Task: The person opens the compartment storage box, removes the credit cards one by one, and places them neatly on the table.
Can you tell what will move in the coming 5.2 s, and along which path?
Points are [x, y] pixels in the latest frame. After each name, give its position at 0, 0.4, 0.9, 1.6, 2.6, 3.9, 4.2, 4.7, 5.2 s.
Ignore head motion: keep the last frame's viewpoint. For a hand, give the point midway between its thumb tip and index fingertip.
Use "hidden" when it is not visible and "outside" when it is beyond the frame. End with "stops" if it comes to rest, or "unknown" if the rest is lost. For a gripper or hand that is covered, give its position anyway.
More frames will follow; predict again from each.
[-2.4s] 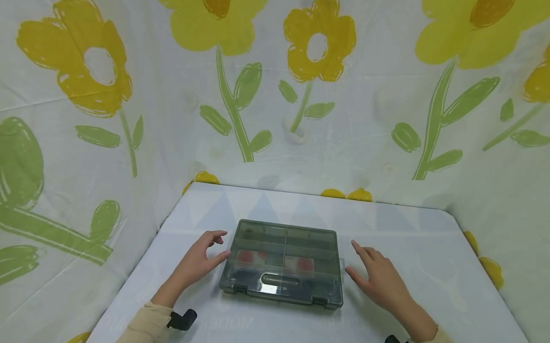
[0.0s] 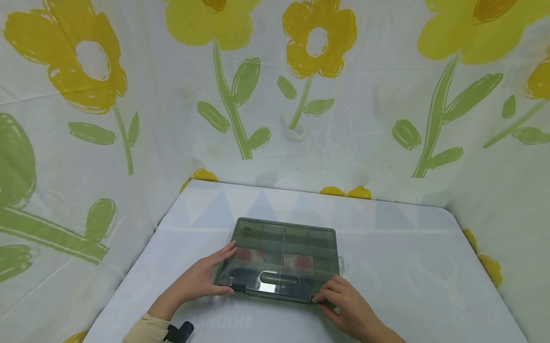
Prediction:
right hand: [315, 309] [314, 315] [312, 318] [296, 304] [249, 293] [235, 293] [234, 298] [232, 304] [232, 305]

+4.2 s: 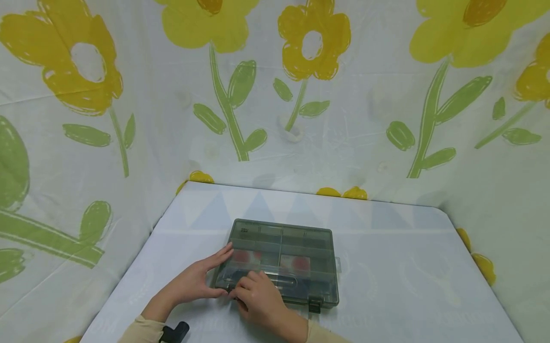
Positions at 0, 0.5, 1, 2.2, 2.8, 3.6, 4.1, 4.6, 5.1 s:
right hand: [231, 299] [229, 306] [229, 307] [255, 297] [279, 293] [317, 287] [325, 294] stops

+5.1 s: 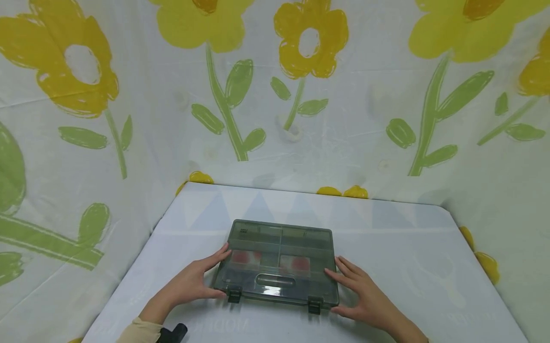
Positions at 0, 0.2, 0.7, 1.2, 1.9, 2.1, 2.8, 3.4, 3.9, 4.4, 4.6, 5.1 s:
translucent gray compartment storage box: [278, 263] [277, 263] [277, 263] [278, 262] [277, 259] [276, 257] [277, 251] stops
left hand: [228, 274] [226, 275] [225, 273] [222, 256] [222, 213] [224, 201] [231, 177] [232, 183] [235, 196] [236, 206] [235, 209] [237, 212]
right hand: [327, 291] [326, 292] [330, 287] [336, 270] [342, 228] [342, 213] [335, 189] [336, 198] [331, 208] [330, 213] stops

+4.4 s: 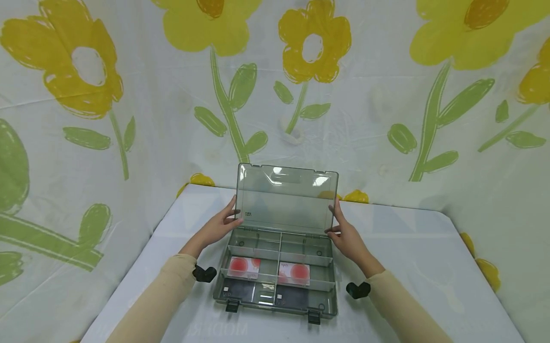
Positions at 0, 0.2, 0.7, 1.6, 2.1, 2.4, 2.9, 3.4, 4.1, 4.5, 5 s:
left hand: [237, 208] [236, 211] [238, 215] [238, 219] [238, 220] [238, 220] [237, 222] [236, 225] [232, 235] [229, 243] [230, 253]
right hand: [331, 217] [330, 218] [328, 220] [327, 226] [326, 228] [327, 228] [328, 230] [329, 234] [332, 240] [329, 243] [323, 251]

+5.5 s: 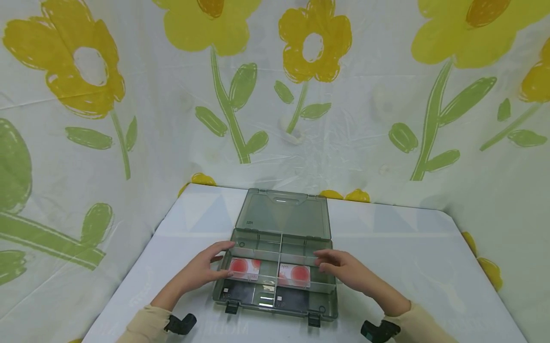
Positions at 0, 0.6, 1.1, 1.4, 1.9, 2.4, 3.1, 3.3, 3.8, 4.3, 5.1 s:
red and white credit card: [295, 274] [295, 274] [294, 275] [293, 275] [293, 274] [293, 273] [290, 268] [289, 268] [288, 269] [289, 270] [307, 266]
right hand: [315, 261] [307, 269] [305, 270] [305, 271] [306, 270] [308, 267] [302, 256] [299, 255] [289, 263] [292, 264] [314, 260]

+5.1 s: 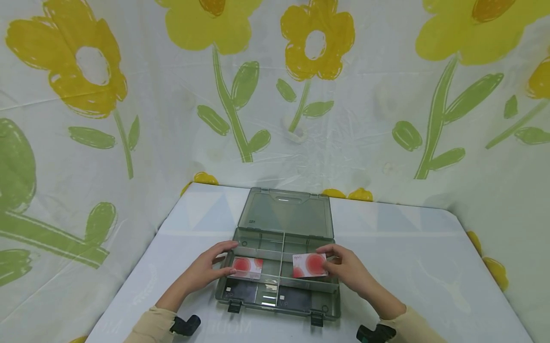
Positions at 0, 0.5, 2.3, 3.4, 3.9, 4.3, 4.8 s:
red and white credit card: [309, 265] [338, 256] [360, 257] stops
right hand: [317, 259] [345, 251] [367, 258] [369, 255] [359, 254] [344, 257] [328, 274]

